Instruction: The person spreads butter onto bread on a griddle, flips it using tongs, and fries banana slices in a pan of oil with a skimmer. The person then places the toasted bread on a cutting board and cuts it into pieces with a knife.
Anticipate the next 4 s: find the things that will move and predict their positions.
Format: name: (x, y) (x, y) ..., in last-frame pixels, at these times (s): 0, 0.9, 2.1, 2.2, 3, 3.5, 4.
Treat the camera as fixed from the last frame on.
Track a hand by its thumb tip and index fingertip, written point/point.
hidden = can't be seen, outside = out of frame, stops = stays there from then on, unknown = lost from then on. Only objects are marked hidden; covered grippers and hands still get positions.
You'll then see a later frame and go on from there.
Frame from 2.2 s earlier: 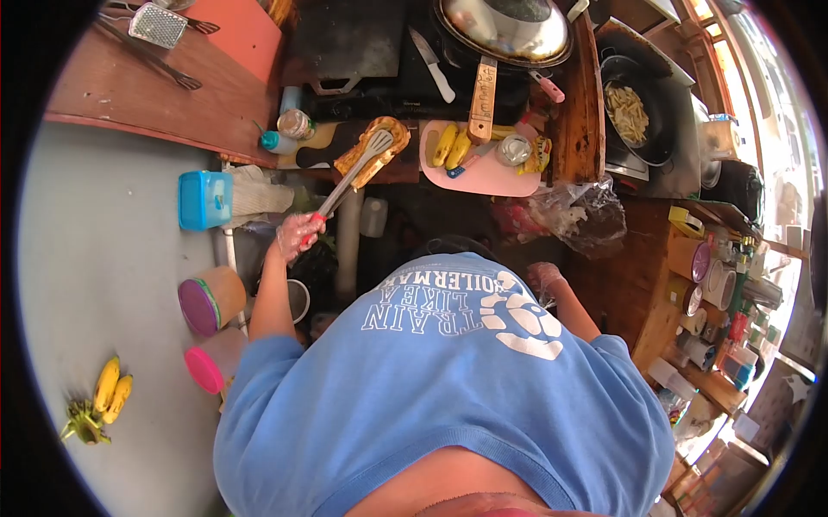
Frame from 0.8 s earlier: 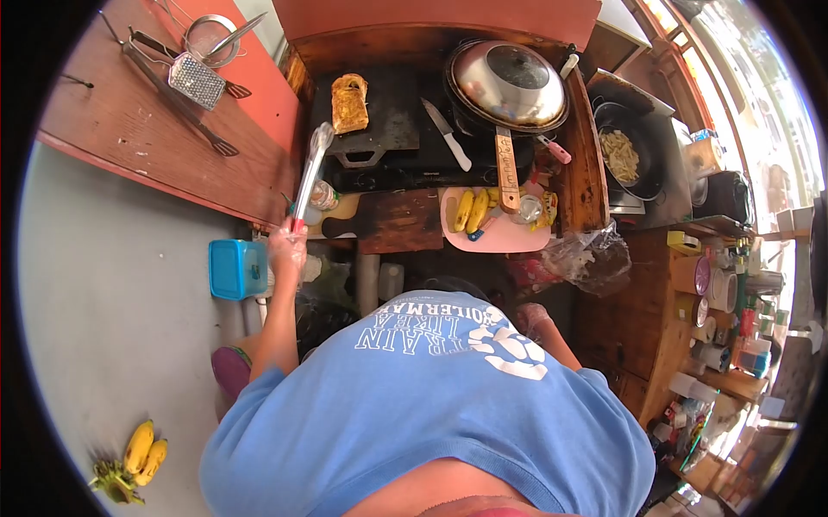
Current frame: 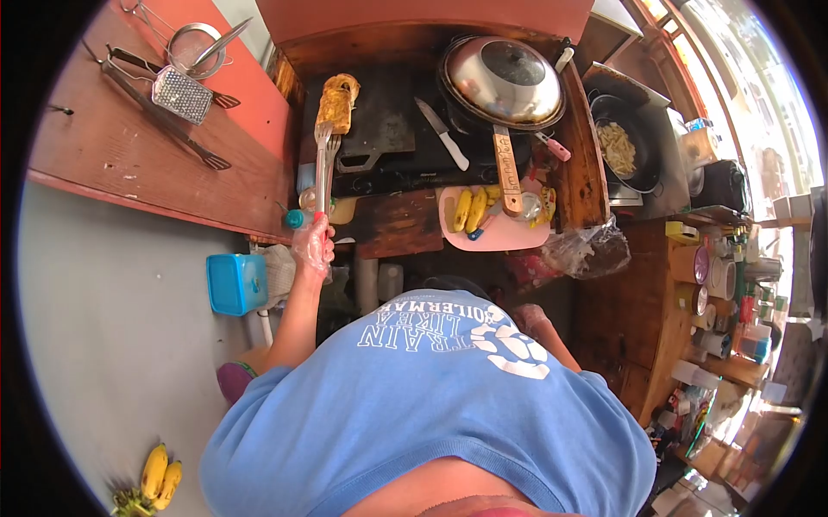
toasted bread: (338, 103) (335, 105) (347, 97) (358, 115) (393, 217) stops
metal tongs with red handle: (323, 178) (313, 218) (336, 132) (342, 146) (318, 280) (259, 94) (173, 141)
left hand: (324, 216)/(326, 222) (304, 261)/(315, 266) (334, 153)/(338, 160) (336, 178)/(339, 184) (324, 341)/(327, 342) (121, 84)/(108, 64) (116, 141)/(129, 92)
right hand: (516, 321)/(518, 318) (360, 206)/(367, 194) (493, 282)/(492, 280) (503, 289)/(502, 287) (544, 292)/(543, 293) (542, 282)/(546, 279) (549, 295)/(546, 286)

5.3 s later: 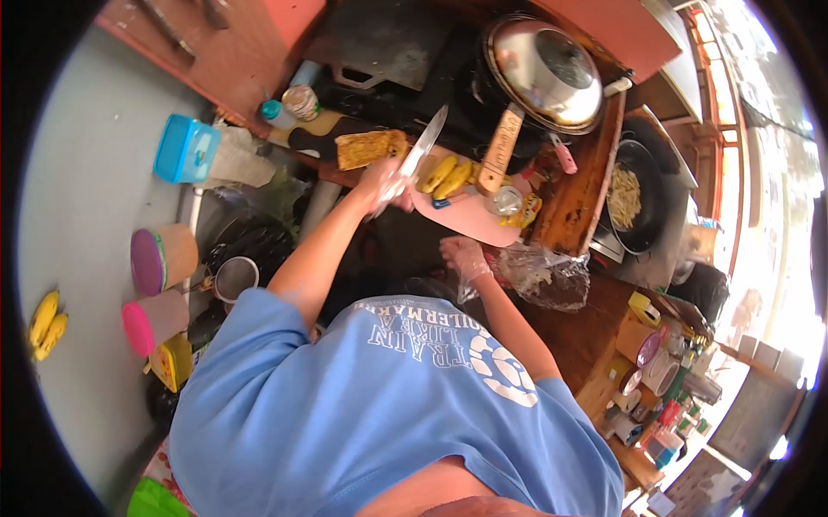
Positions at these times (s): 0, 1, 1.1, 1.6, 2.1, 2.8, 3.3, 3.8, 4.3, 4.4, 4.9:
knife with white handle: (419, 150) (332, 151) (332, 153) (339, 159) (351, 161) (360, 157) (368, 166) (321, 159) (322, 177) (338, 155) (369, 147)
left hand: (411, 177)/(409, 177) (325, 202)/(322, 162) (326, 204)/(324, 163) (328, 205)/(330, 170) (339, 204)/(342, 171) (353, 202)/(353, 166) (360, 209)/(360, 175) (318, 211)/(310, 175) (301, 216)/(302, 185) (308, 191)/(319, 162) (339, 166)/(359, 151)
right hand: (442, 245)/(439, 246) (397, 182)/(404, 174) (399, 181)/(405, 174) (397, 181)/(404, 174) (400, 179)/(400, 172) (398, 178)/(400, 174) (396, 170)/(402, 174) (398, 180)/(402, 176) (408, 151)/(411, 145) (401, 153)/(412, 144) (353, 171)/(410, 145)

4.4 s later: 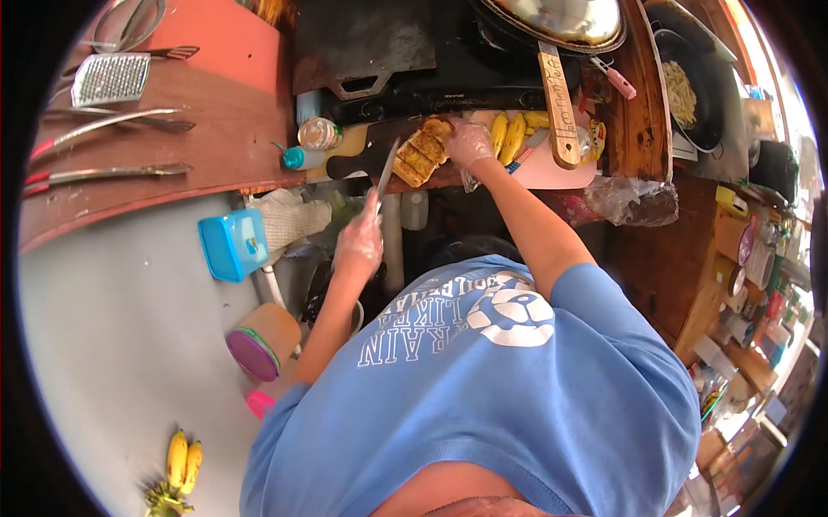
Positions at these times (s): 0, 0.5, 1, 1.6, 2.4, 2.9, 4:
knife with white handle: (387, 172) (413, 145) (410, 145) (407, 158) (424, 157) (428, 152) (399, 190)
left hand: (376, 224)/(372, 191) (392, 180)/(405, 155) (388, 176)/(398, 159) (383, 197)/(393, 170) (402, 190)/(413, 164) (402, 186)/(414, 163) (374, 234)/(382, 208)
right hand: (448, 137)/(453, 121) (409, 179)/(454, 126) (409, 175)/(449, 127) unknown

